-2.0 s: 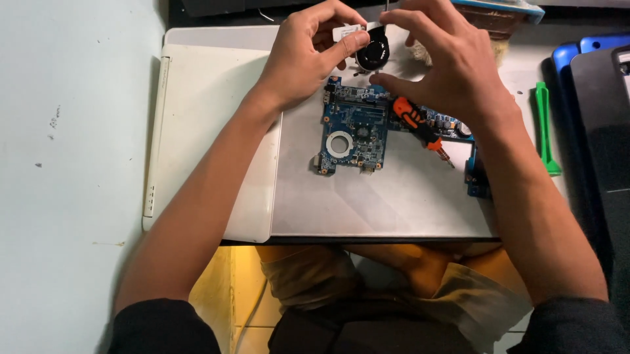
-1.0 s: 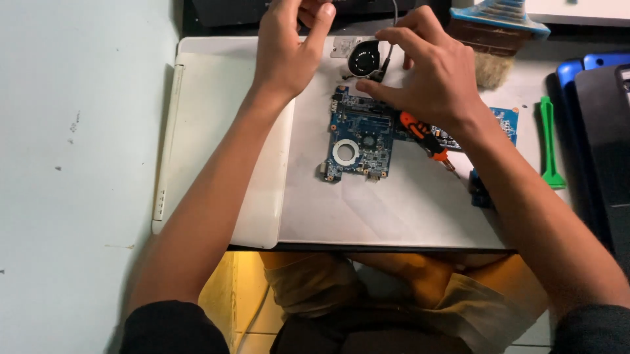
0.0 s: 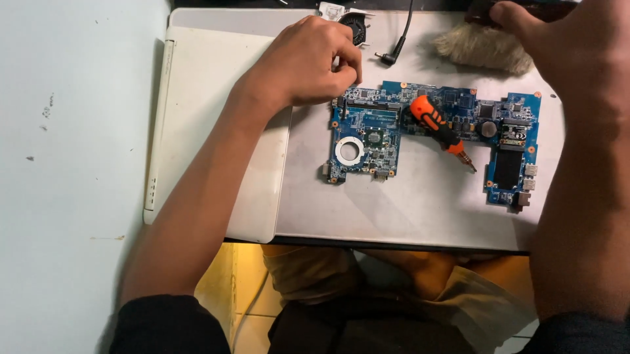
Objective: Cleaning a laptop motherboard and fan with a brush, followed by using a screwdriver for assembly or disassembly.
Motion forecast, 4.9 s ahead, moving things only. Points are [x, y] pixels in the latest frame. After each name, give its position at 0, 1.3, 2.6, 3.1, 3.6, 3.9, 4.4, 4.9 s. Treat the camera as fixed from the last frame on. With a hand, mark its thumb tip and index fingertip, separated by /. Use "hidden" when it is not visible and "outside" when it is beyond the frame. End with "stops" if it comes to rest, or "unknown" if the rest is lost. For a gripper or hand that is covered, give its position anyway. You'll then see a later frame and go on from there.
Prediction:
wide paintbrush with blue handle: [497, 20] [363, 135] [387, 145] [434, 87] [477, 35] stops
orange and black screwdriver: [439, 128] [439, 128] [439, 128] [439, 128] [439, 128] [412, 145] [586, 111] [553, 103]
blue laptop motherboard: [418, 114] [418, 114] [418, 114] [418, 114] [448, 114] [427, 110] [421, 125] [433, 119]
left hand: [342, 68]/[352, 87] [334, 90]/[346, 81] [332, 91]/[343, 83] [393, 140]/[401, 82] [381, 160]/[403, 85] [380, 164]/[411, 86] [409, 132]/[397, 87] [458, 145]/[476, 131]
right hand: [492, 4]/outside [360, 135]/[378, 126] [385, 161]/[381, 137] unknown

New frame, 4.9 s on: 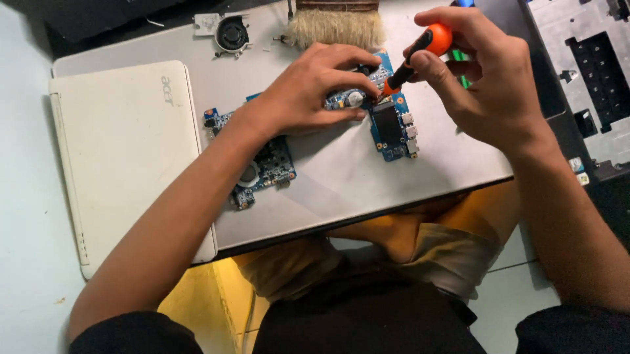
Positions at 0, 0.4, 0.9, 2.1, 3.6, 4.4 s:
orange and black screwdriver: [413, 60] [403, 61] [392, 99] [379, 73] [386, 72] [415, 46]
left hand: [364, 119]/[374, 102] [362, 121]/[370, 103] [363, 122]/[372, 94] [367, 117]/[375, 95] [369, 117]/[375, 94] [361, 86]/[358, 81]
right hand: [414, 64]/[422, 24] [413, 63]/[424, 21] [381, 94]/[429, 89] [380, 84]/[405, 52] [375, 79]/[396, 40] [414, 39]/[432, 23]

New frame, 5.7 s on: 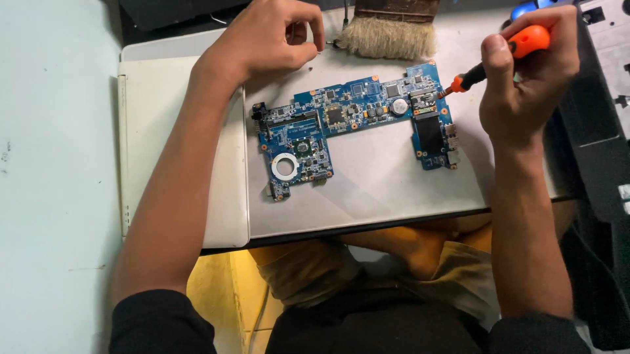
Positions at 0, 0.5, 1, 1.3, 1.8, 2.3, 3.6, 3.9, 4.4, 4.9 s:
orange and black screwdriver: [487, 67] [484, 67] [484, 71] [482, 70] [472, 81] [467, 88] [479, 86] [466, 94] [466, 100] hidden
left hand: [309, 52]/[318, 54] [380, 126]/[398, 96] [380, 127]/[397, 99] [380, 127]/[395, 101] [381, 127]/[393, 102] [382, 127]/[392, 103] [384, 125]/[391, 100] [383, 126]/[390, 100] [404, 123]/[424, 100] [432, 95]/[439, 94]
right hand: [494, 36]/[508, 35] [488, 40]/[502, 35] [488, 42]/[502, 38] [475, 49]/[494, 41] [448, 65]/[511, 58] [440, 80]/[483, 77] [461, 102]/[483, 92] [463, 104]/[463, 96] [464, 87]/[503, 111] [471, 88]/[485, 100]

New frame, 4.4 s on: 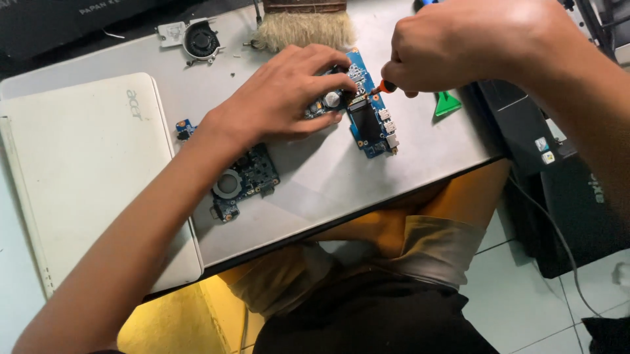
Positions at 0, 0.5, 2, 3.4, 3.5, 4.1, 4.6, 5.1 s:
orange and black screwdriver: [392, 84] hidden [383, 71] [394, 47] [393, 51] [412, 27] [392, 13] [429, 22]
tiny dark screw: hidden hidden hidden hidden hidden hidden [284, 62] [234, 74]
left hand: [339, 115]/[352, 90] [359, 84]/[366, 81] [360, 83]/[369, 85] [365, 94]/[365, 89] [366, 95]/[364, 90] [343, 47]/[363, 47] [290, 69]/[285, 70] [265, 69]/[254, 70]
right hand: [387, 72]/[426, 90] [393, 72]/[409, 81] [380, 77]/[381, 61] [368, 75]/[391, 31] [371, 58]/[388, 31] [392, 22]/[414, 4] outside outside

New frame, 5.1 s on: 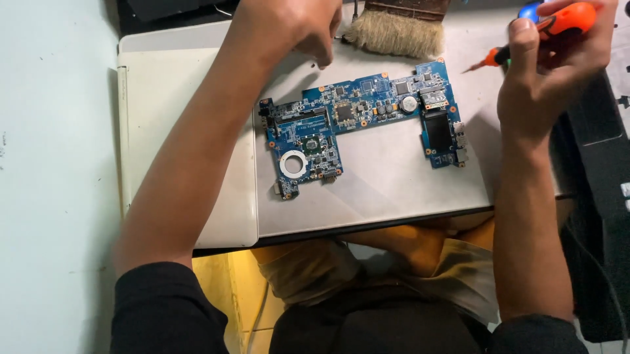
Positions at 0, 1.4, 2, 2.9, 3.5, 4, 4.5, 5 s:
orange and black screwdriver: [532, 43] [449, 100] [469, 85] [489, 70] [488, 70] [472, 79] [475, 78] [479, 78]
small wireless card: [434, 99] [428, 93] [444, 60] [451, 60] [448, 67] [438, 78] stops
left hand: [346, 68]/[336, 67] [406, 91]/[438, 81] [441, 72]/[433, 73] [442, 51]/[433, 47] [442, 69]/[434, 68] [440, 74]/[434, 71] [444, 75]/[442, 70] [442, 70]/[440, 71]
right hand: [526, 18]/[538, 19] [426, 106]/[463, 112] [434, 77]/[458, 69] [453, 69]/[462, 70] [452, 70]/[463, 73] [437, 86]/[449, 90] [439, 84]/[451, 86] [443, 83]/[452, 82]

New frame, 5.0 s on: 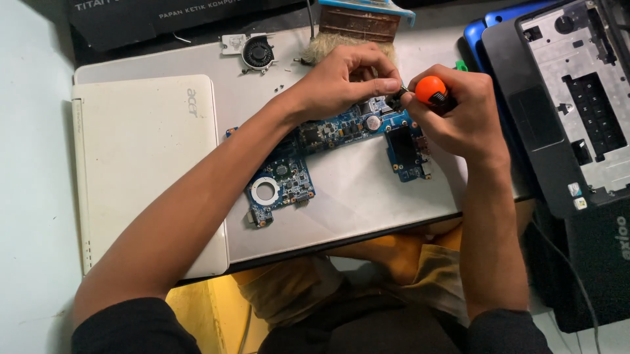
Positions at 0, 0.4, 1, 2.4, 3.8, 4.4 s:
orange and black screwdriver: [435, 93] [434, 95] [435, 92] [446, 80] [437, 79] [418, 70]
small wireless card: [398, 97] [399, 100] [400, 99] [406, 84] [398, 86] [353, 52]
left hand: [399, 88]/[398, 89] [397, 95]/[397, 94] [395, 114]/[394, 106] [392, 103]/[398, 101] [393, 101]/[394, 92] [359, 36]/[355, 48]
right hand: [403, 99]/[411, 98] [404, 101]/[416, 102] [405, 97]/[413, 98] [411, 80]/[418, 84] [402, 79]/[405, 79] [412, 72]/[417, 60]

